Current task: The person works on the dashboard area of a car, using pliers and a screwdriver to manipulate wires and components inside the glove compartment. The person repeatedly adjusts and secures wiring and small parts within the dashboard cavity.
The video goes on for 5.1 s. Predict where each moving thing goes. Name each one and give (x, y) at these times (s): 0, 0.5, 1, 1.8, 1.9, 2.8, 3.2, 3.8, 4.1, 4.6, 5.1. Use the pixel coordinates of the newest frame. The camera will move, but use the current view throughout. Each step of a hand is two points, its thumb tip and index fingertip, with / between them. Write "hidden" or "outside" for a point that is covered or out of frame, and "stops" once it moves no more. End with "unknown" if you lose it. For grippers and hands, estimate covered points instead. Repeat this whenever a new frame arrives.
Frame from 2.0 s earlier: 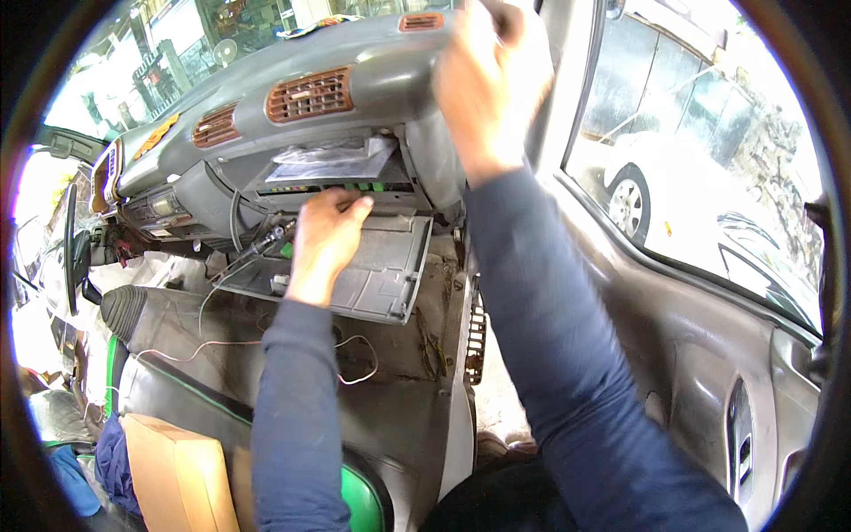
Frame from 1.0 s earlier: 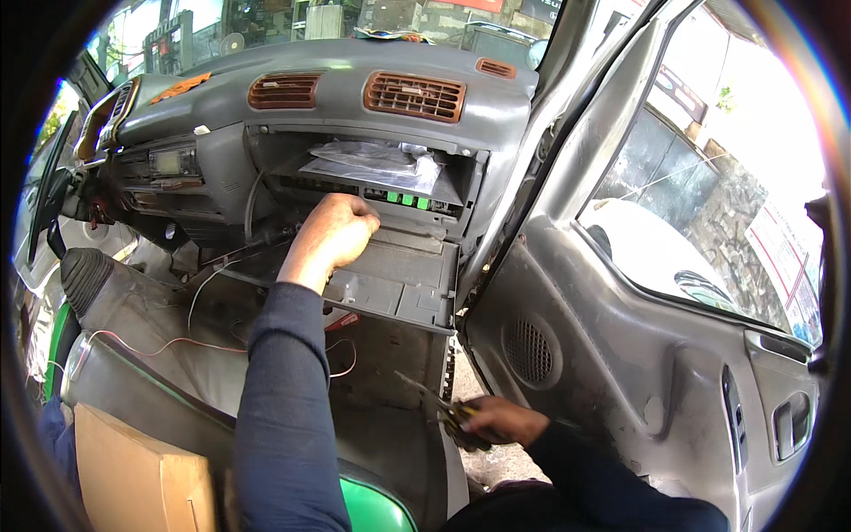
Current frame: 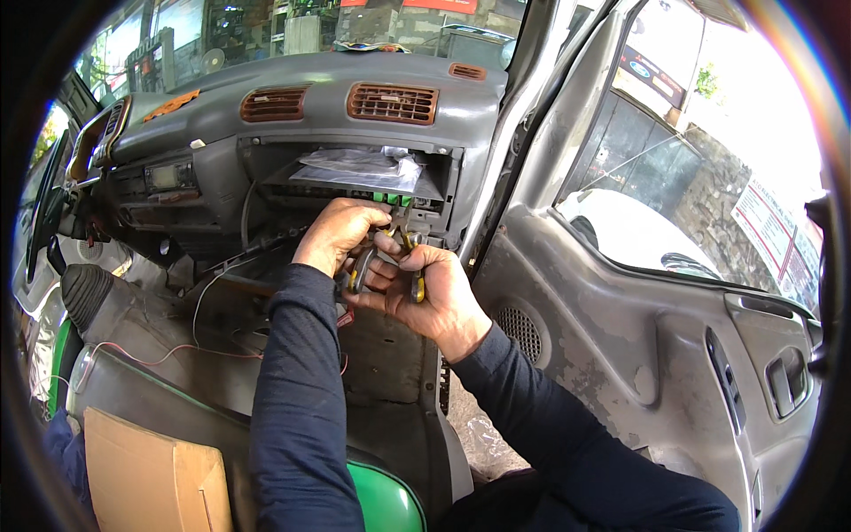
yellow-handled pliers: (394, 249) (390, 248) (385, 248) (373, 284) (377, 288) (422, 391) (427, 384) (402, 351) (392, 359) stops
screwdriver-style test light: (266, 243) (266, 243) (266, 243) (266, 243) (266, 243) (266, 243) (266, 243) (266, 243) (266, 243) (259, 252) (446, 270)
green relay: (406, 201) (405, 201) (404, 201) (386, 220) (387, 223) (361, 368) (361, 368) (361, 368) (361, 368) (361, 368) hidden
red and white wire: (239, 355) (239, 356) (240, 354) (226, 352) (225, 354) (276, 341) (287, 335) (263, 333) (267, 336) (279, 356) (306, 378)
left hand: (386, 212)/(392, 214) (385, 214)/(393, 211) (391, 222)/(395, 222) (371, 216)/(373, 227) (372, 211)/(374, 226) (230, 139)/(240, 149) (178, 164)/(191, 155) (194, 167)/(194, 157) (193, 164)/(194, 161) (181, 142)/(182, 145) (315, 170)/(327, 154)
right hand: (410, 261)/(383, 240) (400, 261)/(380, 240) (386, 265)/(375, 244) (361, 309)/(343, 284) (371, 324)/(349, 296) (440, 408)/(431, 396) (432, 394)/(431, 384) (412, 380)/(413, 354) (375, 328)/(363, 315) (273, 253)/(269, 246) (434, 270)/(443, 273)

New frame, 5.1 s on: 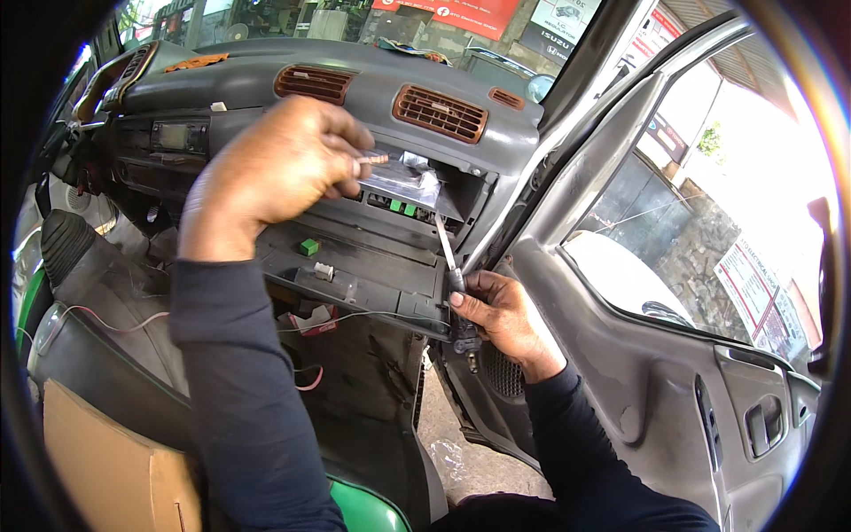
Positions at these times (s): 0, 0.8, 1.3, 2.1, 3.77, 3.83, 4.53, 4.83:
screwdriver-style test light: (459, 293) (446, 276) (441, 270) stops
red and white wire: (303, 387) (213, 345) (211, 343) (221, 345) (228, 352) (228, 351) (231, 348) (216, 346)
left hand: (354, 161)/(367, 148) (368, 243)/(371, 244) (363, 242)/(366, 242) (398, 222)/(396, 218) (409, 220)/(410, 216) (409, 221)/(410, 217) (412, 222)/(410, 216) (384, 206)/(384, 203)
right hand: (448, 291)/(453, 295) (452, 251)/(434, 261) (441, 243)/(435, 258) (447, 233)/(440, 250) (444, 240)/(441, 258) (443, 239)/(441, 258) (442, 239)/(442, 259) (438, 247)/(439, 266)

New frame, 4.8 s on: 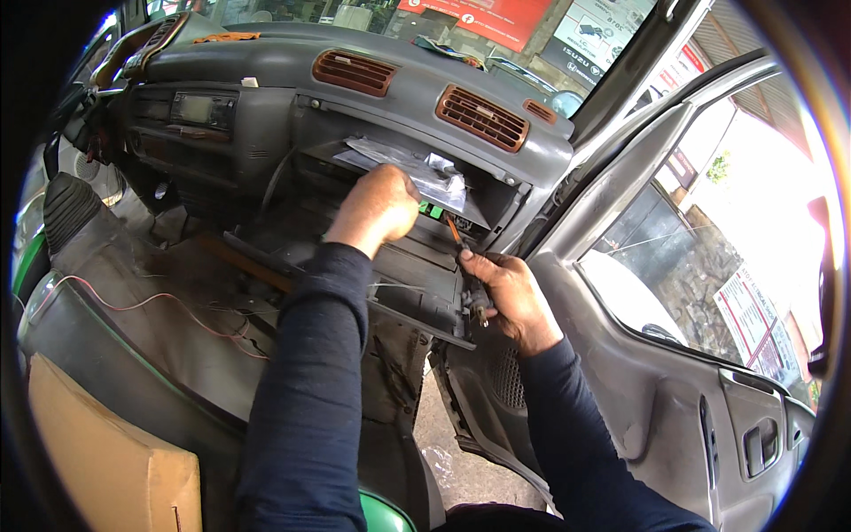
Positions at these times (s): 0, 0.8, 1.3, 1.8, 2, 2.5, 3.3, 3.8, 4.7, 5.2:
screwdriver-style test light: (471, 273) (382, 229) (322, 315) hidden hidden hidden hidden hidden hidden hidden
green relay: hidden hidden hidden hidden hidden hidden hidden hidden (461, 359) (461, 228)
red and white wire: (219, 334) (163, 304) (288, 376) (291, 378) (293, 372) (295, 374) (191, 303) (187, 306) (201, 323) (204, 325)
left hand: (410, 205)/(410, 202) (237, 140)/(234, 148) (247, 129)/(235, 148) (254, 112)/(242, 131) (261, 118)/(247, 149) (268, 147)/(256, 152) (326, 244)/(310, 232) (317, 244)/(303, 231) (330, 235)/(315, 218) (346, 234)/(335, 216)
right hand: (464, 252)/(462, 272) (381, 239)/(391, 236) (321, 310)/(321, 292) (339, 392)/(342, 380) (342, 405)/(340, 381) (370, 427)/(365, 411) (369, 429)/(369, 410) (374, 427)/(373, 403) (452, 371)/(450, 345) (459, 231)/(461, 227)

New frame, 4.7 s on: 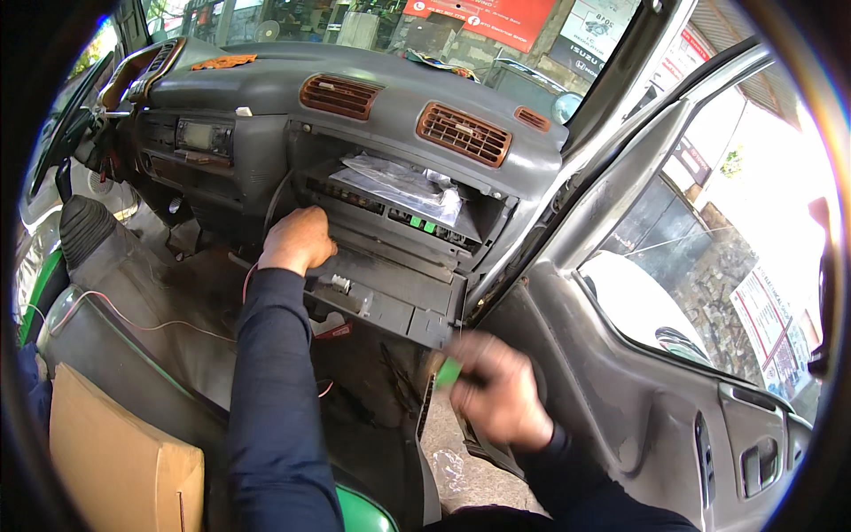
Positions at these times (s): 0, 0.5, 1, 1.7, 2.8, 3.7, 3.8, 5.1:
green relay: (448, 371) (457, 242) (451, 230) (450, 233) (417, 273) (448, 231) stops
left hand: (332, 250)/(318, 234) (346, 249)/(337, 231) (349, 248)/(337, 230) stops
right hand: (440, 383)/(437, 358) (457, 243)/(459, 238) (447, 234)/(461, 235) (448, 239)/(461, 241) (423, 280)/(424, 263) (452, 224)/(451, 238) (453, 224)/(451, 238) (446, 224)/(459, 247)

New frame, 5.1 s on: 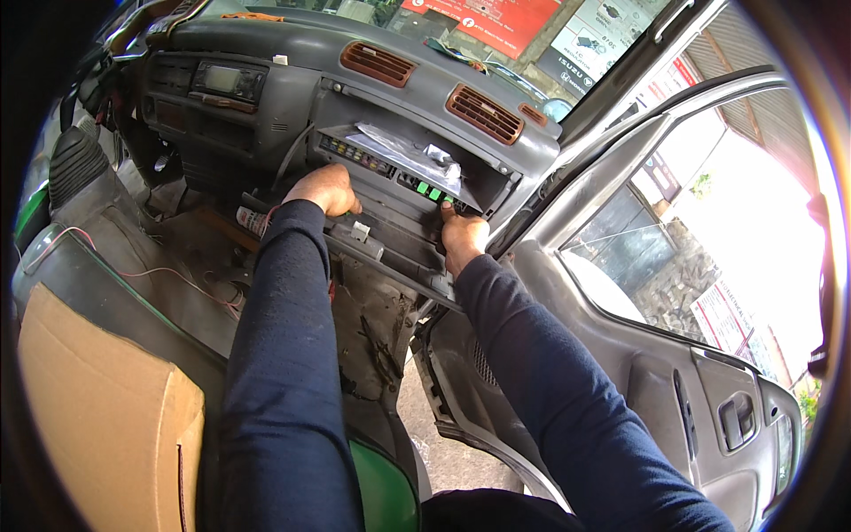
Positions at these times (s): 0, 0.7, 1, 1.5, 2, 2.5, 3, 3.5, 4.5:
red and white wire: (205, 294) (204, 293) (204, 292) (203, 293) (204, 294) (214, 298) (232, 304) stops
left hand: (356, 210)/(341, 194) (371, 196)/(359, 187) (377, 199)/(364, 187) (375, 193)/(363, 185) (376, 196)/(362, 184) (405, 194)/(402, 193) (422, 221)/(433, 197) (413, 221)/(426, 191) (415, 215)/(429, 192)
right hand: (444, 198)/(450, 222) (445, 201)/(459, 229) (441, 200)/(454, 227) (446, 205)/(456, 223) (428, 214)/(455, 205) (441, 206)/(463, 211) stops

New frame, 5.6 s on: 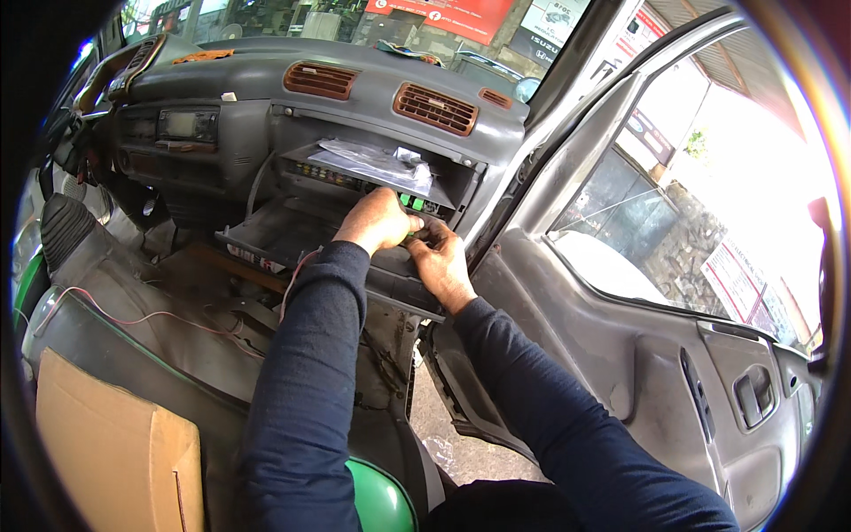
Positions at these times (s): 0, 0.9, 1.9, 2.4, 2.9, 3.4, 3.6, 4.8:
green relay: hidden (437, 226) (435, 218) (433, 218) (427, 208) (426, 209) (426, 207) (433, 210)
red and white wire: (226, 331) (239, 341) (245, 344) (244, 344) (246, 345) (244, 347) (245, 347) (254, 346)
left hand: (419, 224)/(398, 217) (433, 223)/(425, 218) (427, 215)/(429, 224) (429, 217)/(429, 228) (427, 210)/(411, 210) (426, 210)/(409, 209) (426, 210)/(409, 209) (432, 216)/(422, 215)
right hand: (412, 238)/(413, 225) (428, 228)/(425, 222) (432, 221)/(413, 230) (430, 224)/(417, 235) (424, 224)/(442, 214) (409, 228)/(433, 213) (414, 220)/(432, 212) (409, 228)/(439, 208)

